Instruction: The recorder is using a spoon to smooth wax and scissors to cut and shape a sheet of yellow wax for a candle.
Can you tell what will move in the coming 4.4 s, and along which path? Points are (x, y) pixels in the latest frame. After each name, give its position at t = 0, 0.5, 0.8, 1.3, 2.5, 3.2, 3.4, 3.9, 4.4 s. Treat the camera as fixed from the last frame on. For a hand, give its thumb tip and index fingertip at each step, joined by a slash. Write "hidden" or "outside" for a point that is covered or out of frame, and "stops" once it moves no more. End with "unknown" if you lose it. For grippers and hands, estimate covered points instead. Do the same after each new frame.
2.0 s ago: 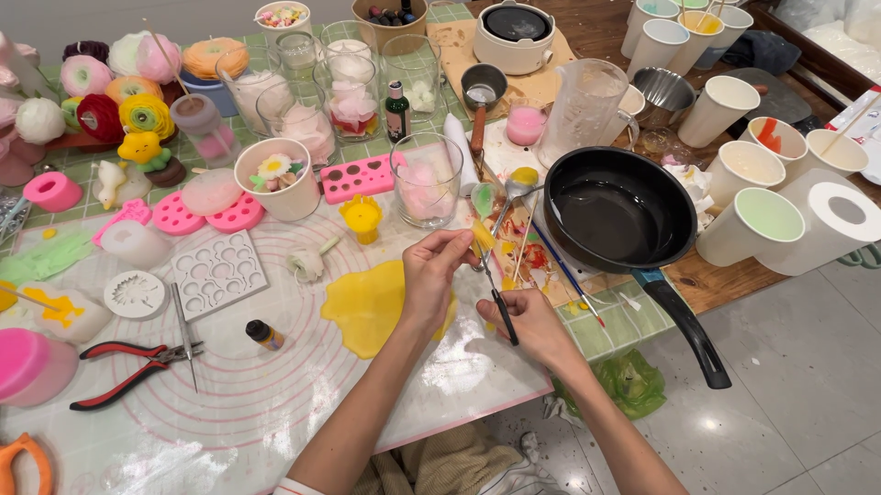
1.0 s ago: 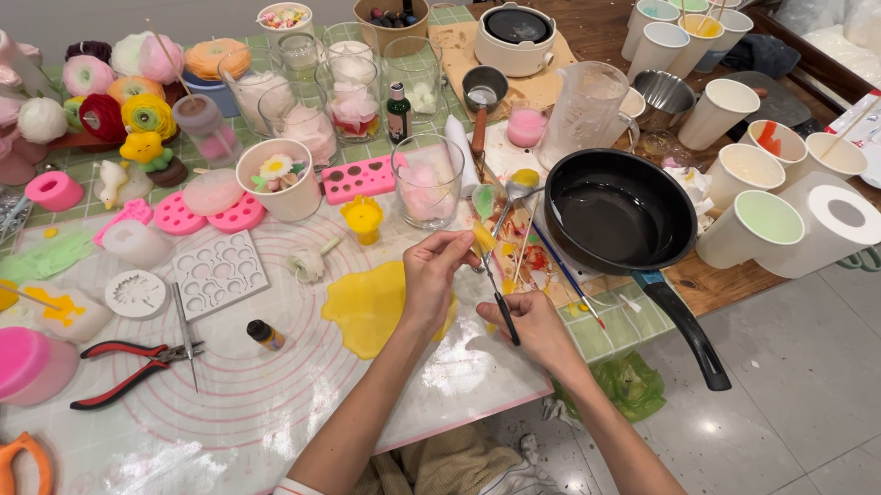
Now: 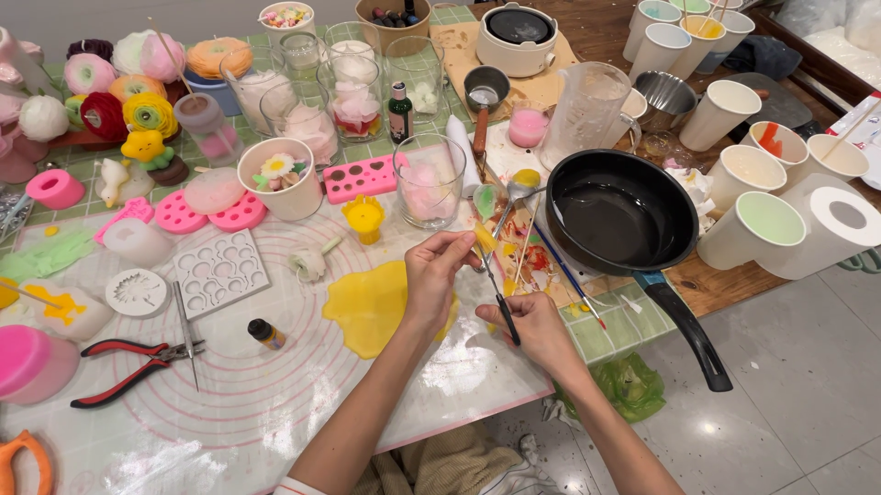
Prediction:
black-handled scissors: (500, 297) (496, 299) (499, 298) (496, 300) (495, 301) (363, 400) (287, 409) (307, 415) (307, 415)
fringed yellow wax strip: (483, 239) (482, 239) (484, 239) (482, 239) (479, 237) (287, 251) (231, 292) (321, 321) (448, 246)
left hand: (468, 238)/(473, 236) (467, 238)/(473, 235) (468, 239)/(474, 237) (467, 237)/(472, 234) (463, 235)/(468, 232) (228, 246)/(237, 239) (164, 284)/(174, 275) (311, 285)/(313, 282) (446, 264)/(437, 255)
right hand: (480, 311)/(506, 336) (478, 310)/(495, 331) (479, 310)/(504, 335) (479, 310)/(498, 333) (475, 316)/(502, 336) (379, 416)/(388, 378) (311, 429)/(315, 385) (367, 303)/(352, 295) (460, 260)/(453, 253)

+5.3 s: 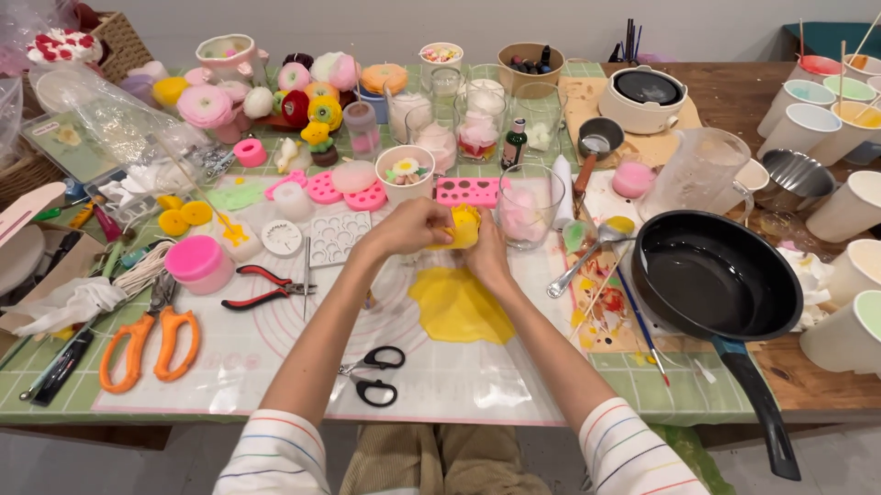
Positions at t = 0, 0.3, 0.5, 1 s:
yellow wax flower: (468, 219) (481, 218) (496, 232) (498, 230)
left hand: (448, 241)/(446, 230) (460, 234)/(459, 228) (479, 233)/(474, 231) (485, 239)/(476, 232)
right hand: (452, 239)/(475, 203) (475, 236)/(482, 211) (489, 244)/(481, 228) (506, 244)/(490, 223)

